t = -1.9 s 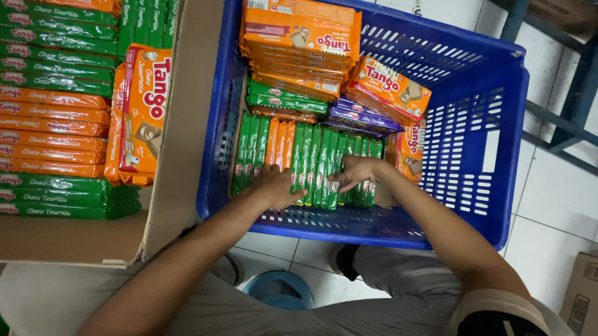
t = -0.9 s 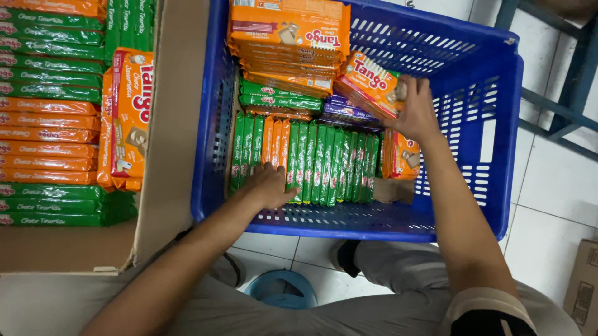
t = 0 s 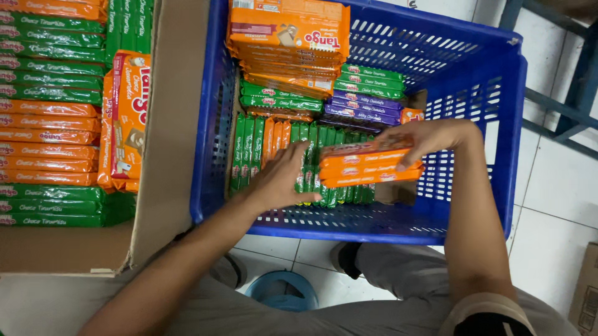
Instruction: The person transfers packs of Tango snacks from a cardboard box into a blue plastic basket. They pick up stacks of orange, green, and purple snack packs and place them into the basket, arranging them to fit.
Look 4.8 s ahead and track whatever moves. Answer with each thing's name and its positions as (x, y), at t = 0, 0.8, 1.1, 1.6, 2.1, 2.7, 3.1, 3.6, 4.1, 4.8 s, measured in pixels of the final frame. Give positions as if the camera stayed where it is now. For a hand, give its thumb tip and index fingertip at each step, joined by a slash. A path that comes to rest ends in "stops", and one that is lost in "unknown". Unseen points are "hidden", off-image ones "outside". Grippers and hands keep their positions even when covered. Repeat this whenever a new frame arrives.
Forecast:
stack of orange Tango packs: (370, 164) (320, 130) (319, 140) (376, 149) (350, 171) stops
stack of orange Tango packs: (411, 119) (411, 119) (411, 119) (411, 119) (411, 119) (411, 119) (409, 142) (420, 144) (383, 132) (356, 176)
left hand: (320, 196)/(309, 143) (313, 167)/(289, 140) (311, 176)/(306, 146) (303, 174)/(296, 147) (292, 180)/(283, 164) (290, 185)/(279, 169) (287, 184)/(277, 168) (287, 185)/(277, 169) (318, 161)/(300, 147) (321, 193)/(315, 169)
right hand: (393, 171)/(374, 147) (341, 94)/(352, 105) (334, 110)/(338, 124) (372, 123)/(386, 105) (334, 155)/(364, 134) (346, 163)/(365, 134) (394, 151)/(423, 139) (407, 137)/(432, 141) (388, 146)/(373, 114) (364, 182)/(339, 149)

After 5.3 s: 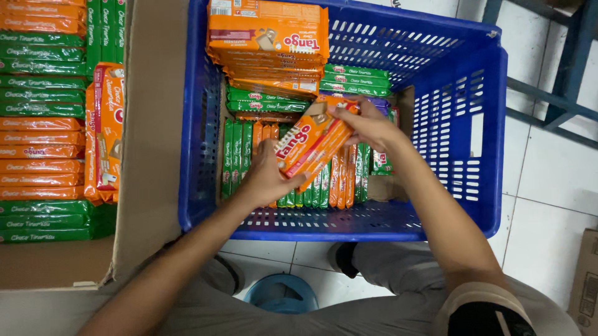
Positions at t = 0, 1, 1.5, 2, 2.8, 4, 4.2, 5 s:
stack of orange Tango packs: (316, 140) (365, 173) stops
stack of green Tango packs: (382, 159) (382, 159) (382, 159) (387, 138) (391, 134) (393, 145) (393, 167) (387, 170)
left hand: (305, 179)/(280, 148) (294, 182)/(289, 170) (295, 186)/(288, 176) (293, 187)/(288, 177) (293, 189)/(287, 179) (298, 191)/(293, 182) stops
right hand: (328, 108)/(343, 103) (354, 152)/(366, 137) (360, 154)/(376, 135) (379, 166)/(388, 170) (383, 153)/(393, 163) (383, 159)/(404, 138) (384, 169)/(393, 163) (381, 160)/(387, 160)

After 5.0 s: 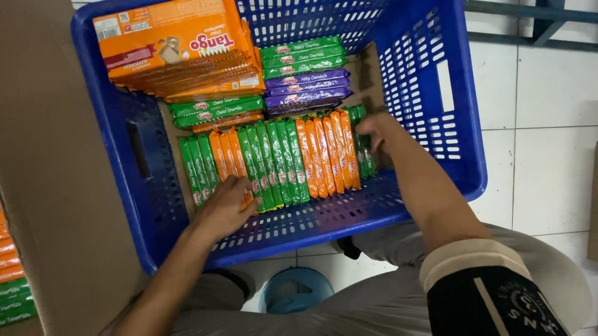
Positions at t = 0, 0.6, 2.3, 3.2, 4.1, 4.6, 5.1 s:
stack of green Tango packs: (16, 301) (16, 301) (16, 301) (16, 301) (38, 266) (26, 252) outside
left hand: (258, 200)/(251, 192) (259, 203)/(249, 194) outside outside outside outside outside
right hand: (355, 131)/(363, 129) (357, 115)/(360, 95) (297, 139)/(304, 144) outside outside outside outside

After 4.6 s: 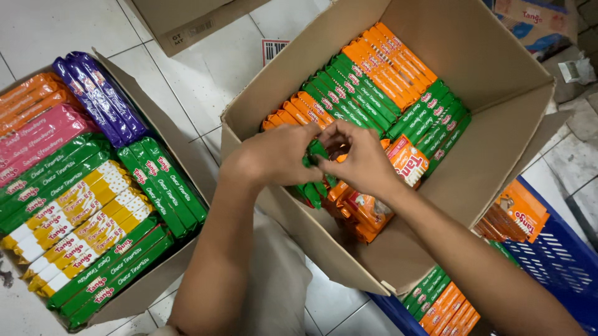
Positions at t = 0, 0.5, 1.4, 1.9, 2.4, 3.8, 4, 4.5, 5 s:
stack of green Tango packs: (314, 173) (368, 163) (515, 315) (450, 289) (468, 301) (490, 319) (485, 318) (474, 311) (489, 325)
single orange Tango pack: (400, 170) (400, 170) (400, 170) (417, 189) (369, 195) (339, 117) stops
stack of orange Tango packs: (372, 224) (372, 224) (372, 224) (372, 224) (372, 224) (372, 224) (372, 224) (372, 224) (390, 218)
left hand: (324, 168)/(318, 138) (358, 199)/(377, 122) (502, 218)/(464, 167) (418, 229)/(406, 188) (412, 157)/(395, 144) (411, 179)/(424, 159) (410, 180)/(403, 166) (403, 172)/(410, 162) (408, 185)/(412, 174)
right hand: (314, 162)/(322, 142) (396, 147)/(410, 106) (515, 318)/(518, 272) (454, 287)/(450, 276) (468, 282)/(463, 279) stops

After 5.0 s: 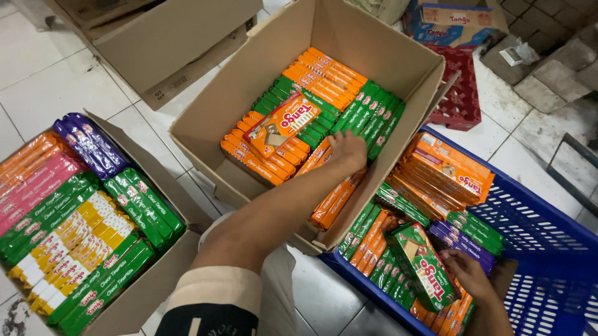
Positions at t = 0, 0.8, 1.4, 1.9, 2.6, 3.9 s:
stack of green Tango packs: (422, 266) (433, 269) (476, 302) stops
stack of orange Tango packs: (338, 198) (341, 205) (426, 143) outside (403, 251) (388, 257)
stack of orange Tango packs: (315, 161) (315, 161) (315, 161) (315, 161) (323, 177) (459, 88)
left hand: (357, 170)/(358, 161) (358, 167)/(361, 158) (356, 137)/(365, 109) (542, 191)/(535, 175) (338, 172)/(329, 150) (435, 122)/(409, 76)
right hand: (444, 256)/(439, 255) (445, 256)/(442, 254) (453, 249)/(452, 243) (473, 333)/(460, 249) (405, 244)/(409, 241) (392, 245)/(411, 254)

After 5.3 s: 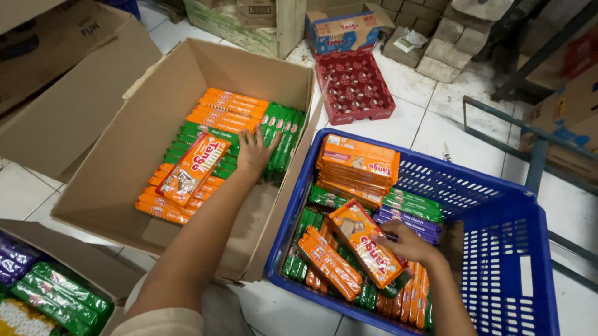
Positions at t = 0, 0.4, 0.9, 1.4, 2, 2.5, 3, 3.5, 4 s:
stack of orange Tango packs: (367, 243) (367, 242) (367, 242) (368, 241) (385, 237) stops
stack of green Tango packs: (277, 133) (277, 133) (261, 133) (271, 122) (275, 74) (398, 237) (419, 198) (422, 220) (414, 224)
stack of green Tango packs: (293, 142) (293, 142) (293, 142) (293, 142) (293, 142) (293, 142) (293, 142) (293, 142) (279, 133)
left hand: (265, 150)/(279, 133) (260, 167)/(278, 131) (264, 135)/(268, 117) (283, 118)/(268, 101) (289, 90)/(264, 49) (405, 243)/(404, 204) (361, 141)/(337, 116) (279, 137)/(278, 124) (264, 154)/(257, 145)
right hand: (373, 241)/(373, 235) (372, 227)/(372, 221) (374, 224)/(373, 218) (374, 224)/(373, 217) (422, 195)/(418, 196) (478, 250)/(394, 213) (435, 227)/(431, 194) (438, 227)/(450, 218) (424, 235)/(428, 227)

